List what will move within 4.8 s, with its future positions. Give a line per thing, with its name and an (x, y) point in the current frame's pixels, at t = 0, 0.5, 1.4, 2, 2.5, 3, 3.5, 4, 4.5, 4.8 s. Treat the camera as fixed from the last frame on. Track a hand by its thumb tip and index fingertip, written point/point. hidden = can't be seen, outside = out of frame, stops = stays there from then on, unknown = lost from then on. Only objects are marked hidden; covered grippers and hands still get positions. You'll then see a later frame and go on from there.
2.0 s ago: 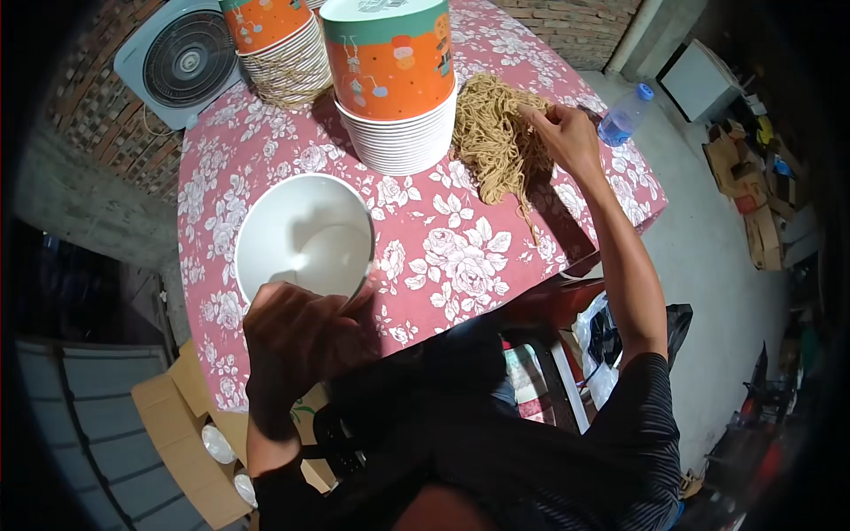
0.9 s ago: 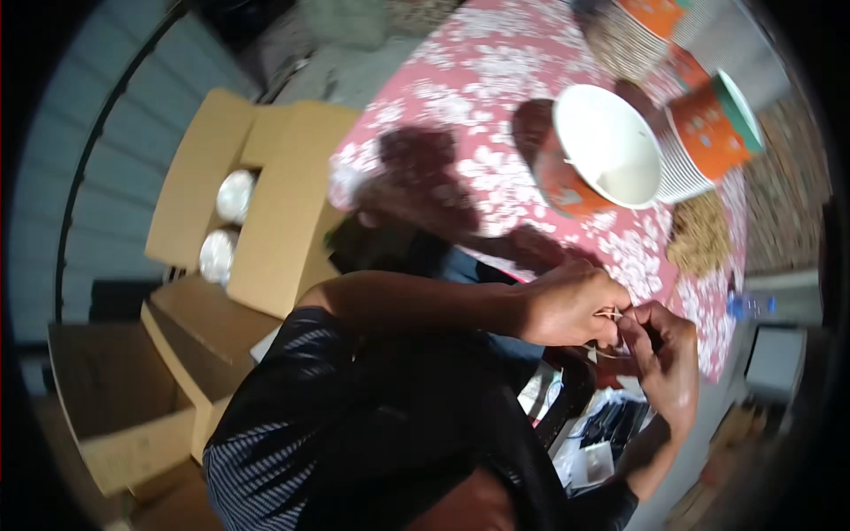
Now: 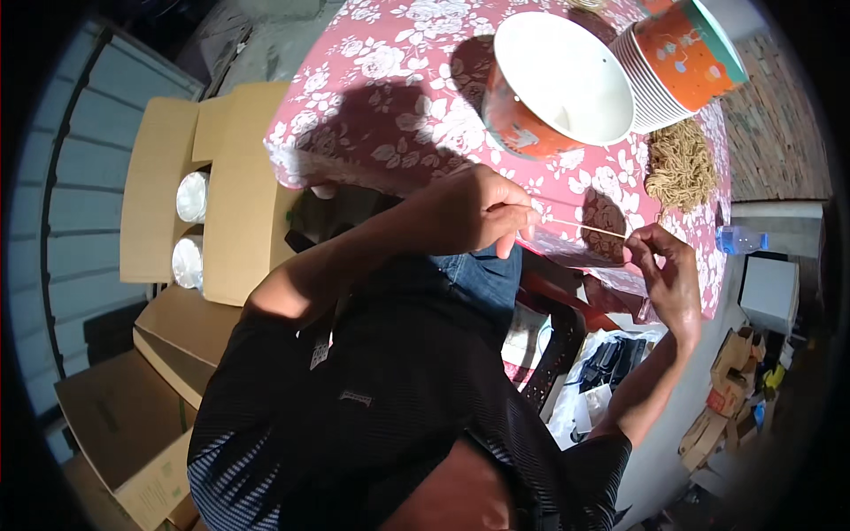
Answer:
orange paper bucket with white interior: (552, 88) (552, 88) (540, 90) (543, 97) (544, 98) (529, 91) (529, 92) (537, 117) (527, 103) (548, 103)
piece of tan twine: (584, 227) hidden hidden (567, 171) (558, 171) (561, 162) (580, 166) (603, 142) (602, 172) (618, 206)
left hand: (528, 217)/(519, 239) (521, 240)/(507, 243) (541, 152)/(570, 121) (547, 166)/(576, 124) (547, 179)/(579, 133) (547, 148)/(558, 143) (556, 139)/(556, 137) (575, 106)/(584, 103) (602, 159)/(597, 148) (625, 184)/(615, 183)
right hand: (634, 248)/(632, 245) (526, 249)/(521, 241) (582, 204)/(580, 202) (569, 190)/(567, 184) (564, 181)/(561, 178) (562, 175)/(558, 176) (601, 174)/(613, 143) (583, 162)/(573, 155) (582, 175)/(579, 162) (630, 223)/(639, 219)

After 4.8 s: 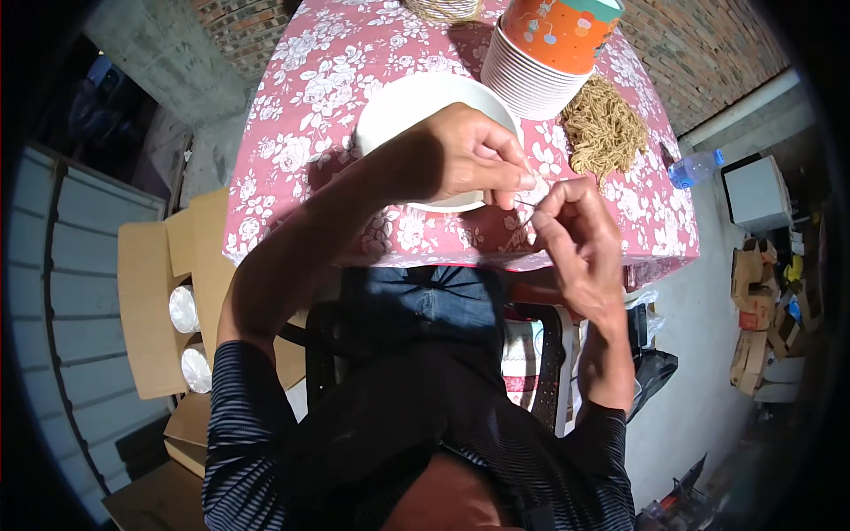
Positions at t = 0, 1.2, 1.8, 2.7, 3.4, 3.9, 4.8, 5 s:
orange paper bucket with white interior: (436, 137) (473, 150) (472, 148) (471, 150) (457, 156) (459, 157) (453, 157) (449, 157)
piece of tan twine: (525, 206) (567, 187) (565, 196) (562, 204) (529, 232) (534, 235) (530, 223) (526, 220)
left hand: (522, 182)/(517, 185) (530, 213)/(518, 221) (532, 215)/(519, 216) (533, 218)/(524, 220) (518, 234)/(541, 207) (529, 243)/(533, 223) (528, 216)/(524, 202) (525, 212)/(519, 197)
right hand: (542, 216)/(550, 208) (535, 238)/(550, 198) (538, 232)/(550, 211) (547, 229)/(554, 215) (528, 256)/(528, 252) (541, 246)/(531, 243) (530, 231)/(528, 224) (527, 228)/(527, 220)

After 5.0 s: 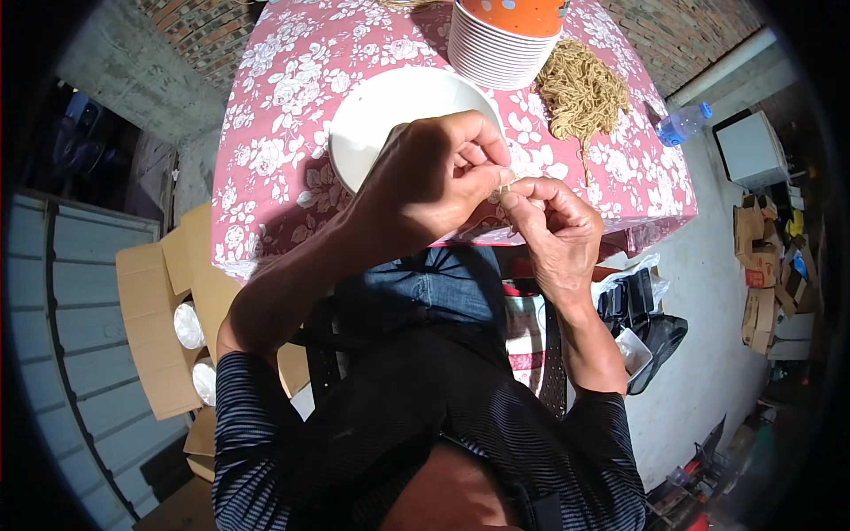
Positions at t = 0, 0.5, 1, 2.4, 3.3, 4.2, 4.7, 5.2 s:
orange paper bucket with white interior: (416, 137) (412, 136) (415, 137) (418, 125) (454, 336) (449, 375) (430, 370) (418, 359)
piece of tan twine: (503, 191) (495, 194) (508, 190) (513, 188) (569, 265) (468, 338) (519, 338) (492, 331)
left hand: (500, 183)/(494, 168) (488, 176)/(484, 172) (491, 186)/(487, 185) (496, 186)/(495, 178) (385, 307)/(380, 290) (455, 359)/(450, 354) (422, 349)/(420, 335) (387, 345)/(387, 333)
right hand: (506, 199)/(506, 192) (507, 194)/(509, 189) (507, 194)/(512, 184) (534, 196)/(528, 195) (600, 257)/(581, 267) (466, 352)/(477, 351) (578, 326)/(562, 308) (543, 331)/(543, 297)

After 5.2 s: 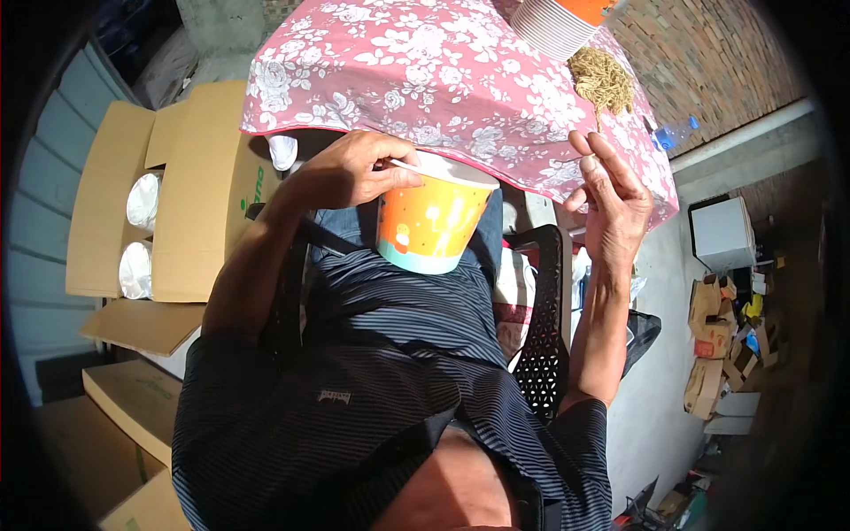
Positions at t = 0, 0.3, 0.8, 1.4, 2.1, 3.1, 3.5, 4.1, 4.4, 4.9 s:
piece of tan twine: (534, 173) (549, 176) (571, 185) (519, 206) (453, 222) (455, 216) (466, 208) (471, 219) (469, 221) (479, 229)
left hand: (410, 178)/(409, 173) (407, 192)/(408, 183) (444, 222)/(449, 215) (422, 194)/(421, 180) (427, 218)/(439, 190) (442, 212)/(440, 205) (449, 209)/(448, 202) (448, 223)/(460, 195) (449, 226)/(466, 199) (452, 231)/(469, 209)
right hand: (589, 165)/(588, 135) (601, 160)/(600, 135) (636, 166)/(639, 145) (565, 184)/(546, 191) (458, 233)/(452, 252) (458, 227)/(453, 245) (475, 215)/(468, 222) (480, 232)/(482, 229) stops

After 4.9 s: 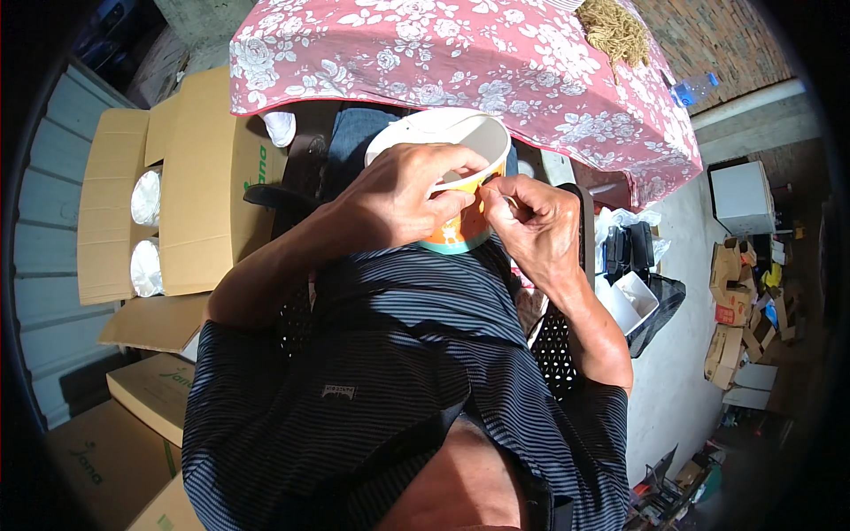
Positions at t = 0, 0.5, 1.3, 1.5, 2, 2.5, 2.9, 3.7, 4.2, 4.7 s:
orange paper bucket with white interior: (445, 179) (442, 176) (417, 162) (417, 161) (441, 173) (448, 170) (483, 176) (471, 169) (467, 167) (462, 168)
piece of tan twine: (490, 192) (483, 196) (490, 194) (481, 180) (473, 169) (491, 188) (536, 220) (534, 178) (531, 197) (511, 219)
left hand: (460, 196)/(478, 171) (466, 189)/(476, 191) (456, 190)/(455, 186) (444, 184)/(449, 182) (453, 130)/(450, 124) (492, 173)/(490, 178) (522, 222)/(513, 222) (514, 204)/(505, 213) (499, 199)/(494, 216) (503, 208)/(508, 195)
right hand: (490, 196)/(490, 195) (491, 202)/(494, 206) (492, 200)/(493, 192) (494, 194)/(486, 174) (481, 188)/(471, 190) (496, 199)/(500, 194) (558, 229)/(561, 220) (524, 222)/(530, 209) (520, 222)/(525, 210) (506, 242)/(508, 234)

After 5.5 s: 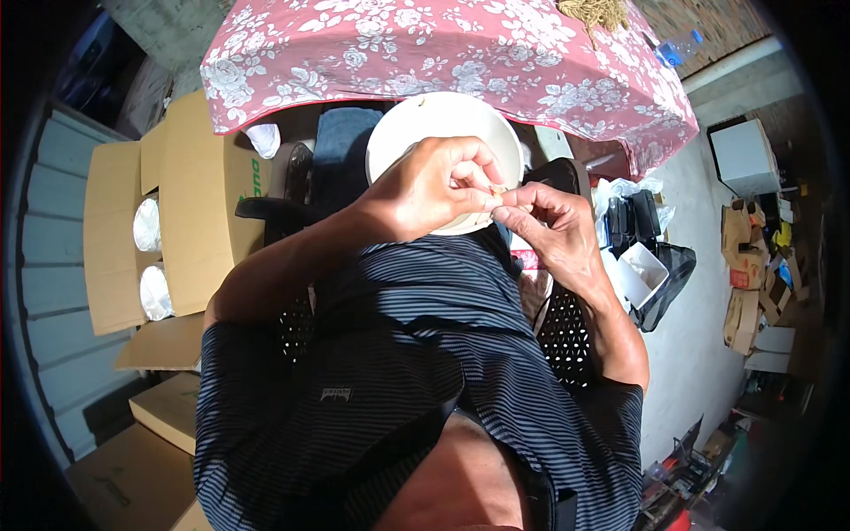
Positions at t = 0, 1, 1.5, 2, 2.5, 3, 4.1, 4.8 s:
orange paper bucket with white interior: (444, 159) (439, 161) (437, 162) (438, 162) (441, 150) (498, 156) hidden hidden
piece of tan twine: (499, 194) (505, 199) (503, 203) (504, 213) (523, 204) (545, 197) hidden hidden
left hand: (492, 206)/(496, 185) (493, 212)/(493, 215) (495, 206)/(496, 211) (464, 216)/(490, 205) (506, 218)/(511, 200) (498, 224)/(501, 210) outside (329, 27)/(325, 13)
right hand: (502, 211)/(499, 205) (508, 214)/(511, 207) (505, 215)/(515, 209) (519, 212)/(520, 215) (529, 210)/(527, 206) (581, 176)/(591, 180) unknown

